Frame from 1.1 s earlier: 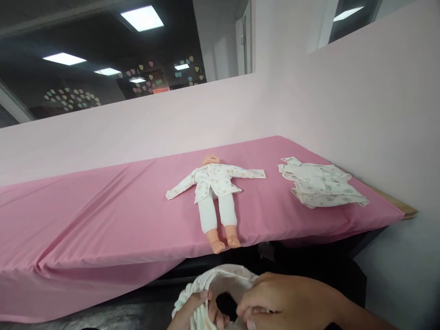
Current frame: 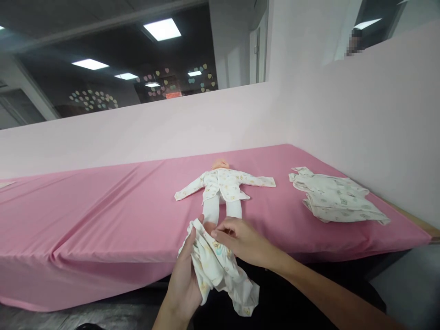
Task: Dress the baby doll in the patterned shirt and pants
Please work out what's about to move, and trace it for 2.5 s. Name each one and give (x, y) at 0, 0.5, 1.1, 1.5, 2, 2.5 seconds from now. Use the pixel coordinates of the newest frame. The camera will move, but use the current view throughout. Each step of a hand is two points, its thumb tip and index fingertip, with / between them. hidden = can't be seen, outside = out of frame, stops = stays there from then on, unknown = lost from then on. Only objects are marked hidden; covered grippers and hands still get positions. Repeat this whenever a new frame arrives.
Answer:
white patterned baby pants: (219, 266) (217, 263) (219, 249) (223, 243) (220, 234) (219, 238)
left hand: (201, 227)/(210, 216) (204, 226)/(213, 225) (214, 236)/(216, 222) (226, 249)/(214, 224) (201, 227)/(196, 225) (195, 219)/(188, 225)
right hand: (215, 230)/(221, 244) (207, 264)/(207, 257) (219, 233)/(219, 237) (220, 220)/(216, 219) (234, 217)/(236, 212) (224, 259)/(218, 261)

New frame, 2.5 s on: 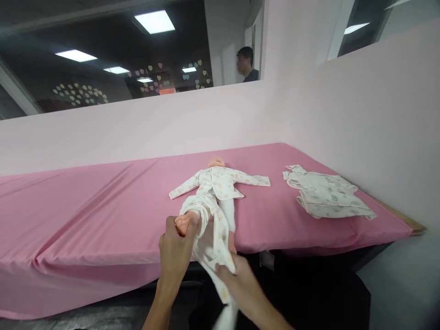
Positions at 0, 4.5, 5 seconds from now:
white patterned baby pants: (214, 237) (246, 230) (248, 235)
right hand: (219, 258)/(213, 259) (289, 226)/(281, 223) (274, 251)/(262, 237)

